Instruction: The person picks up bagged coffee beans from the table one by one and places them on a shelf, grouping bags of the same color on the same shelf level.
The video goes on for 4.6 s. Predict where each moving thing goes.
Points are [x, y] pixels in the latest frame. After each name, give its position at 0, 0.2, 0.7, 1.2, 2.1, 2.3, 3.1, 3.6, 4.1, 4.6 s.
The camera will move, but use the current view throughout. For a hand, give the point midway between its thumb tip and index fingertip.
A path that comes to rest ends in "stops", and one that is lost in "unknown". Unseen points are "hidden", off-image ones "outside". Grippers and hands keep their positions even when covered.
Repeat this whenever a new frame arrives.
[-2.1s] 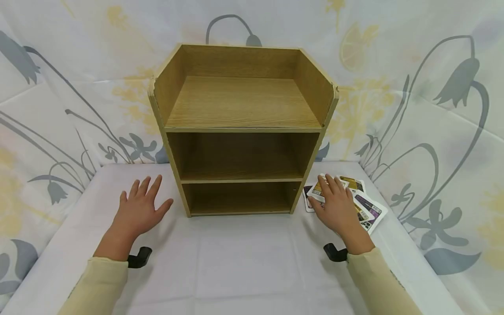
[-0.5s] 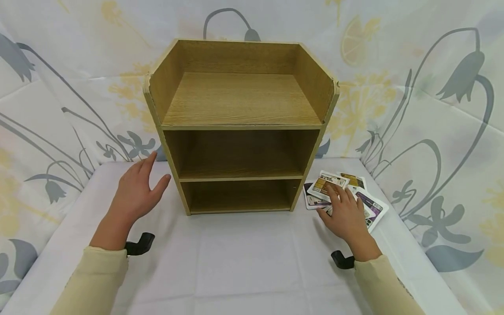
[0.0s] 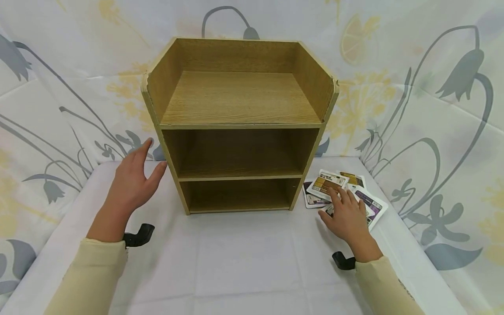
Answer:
white coffee bag with yellow label: hidden hidden hidden hidden hidden hidden [352, 201] [355, 197] [353, 192] [347, 188]
left hand: [160, 150] [159, 146] [156, 137] [152, 128] [157, 105] [161, 101] [166, 98] [169, 97] [170, 98] [171, 102]
right hand: [326, 200] [327, 201] [331, 205] [335, 207] [339, 205] [339, 203] [344, 205] [345, 199] [345, 194] [343, 188]

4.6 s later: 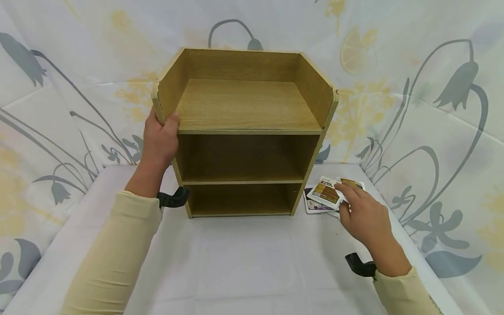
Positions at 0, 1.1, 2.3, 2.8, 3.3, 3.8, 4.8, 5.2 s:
white coffee bag with yellow label: [347, 192] [336, 174] [318, 146] [296, 132] [283, 123] [280, 117] [274, 106] [275, 106]
right hand: [343, 193] [340, 175] [325, 145] [304, 132] [285, 127] [274, 123] [264, 110] [264, 110]

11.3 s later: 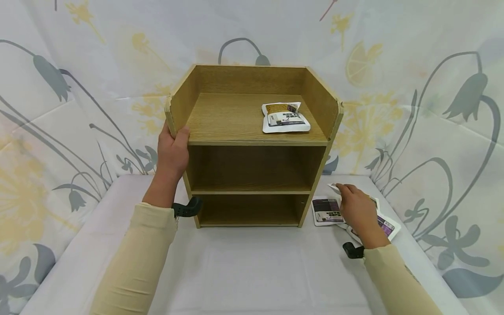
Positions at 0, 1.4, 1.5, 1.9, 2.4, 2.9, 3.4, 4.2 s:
white coffee bag with orange-brown label: [343, 192] [352, 179] [352, 178] [353, 178] [352, 175] [340, 171] [314, 159] [266, 141]
right hand: [341, 188] [359, 176] [361, 175] [362, 175] [366, 174] [356, 171] [332, 160] [284, 144]

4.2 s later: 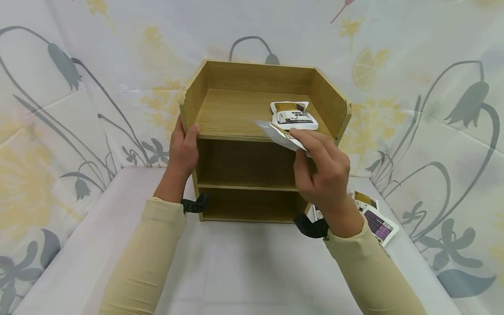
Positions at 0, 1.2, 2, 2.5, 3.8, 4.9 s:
white coffee bag with orange-brown label: [282, 136] [243, 128] [237, 119] [234, 114] stops
right hand: [297, 140] [250, 132] [236, 126] [233, 121] [253, 142] [299, 181]

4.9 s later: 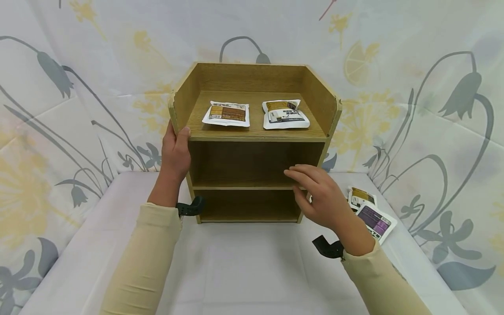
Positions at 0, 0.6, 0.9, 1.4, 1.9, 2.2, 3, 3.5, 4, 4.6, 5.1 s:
right hand: [292, 180] [314, 193] [322, 198] [331, 207] [339, 215] [345, 218] [353, 223] [354, 223] [363, 219] [366, 214] [360, 210]

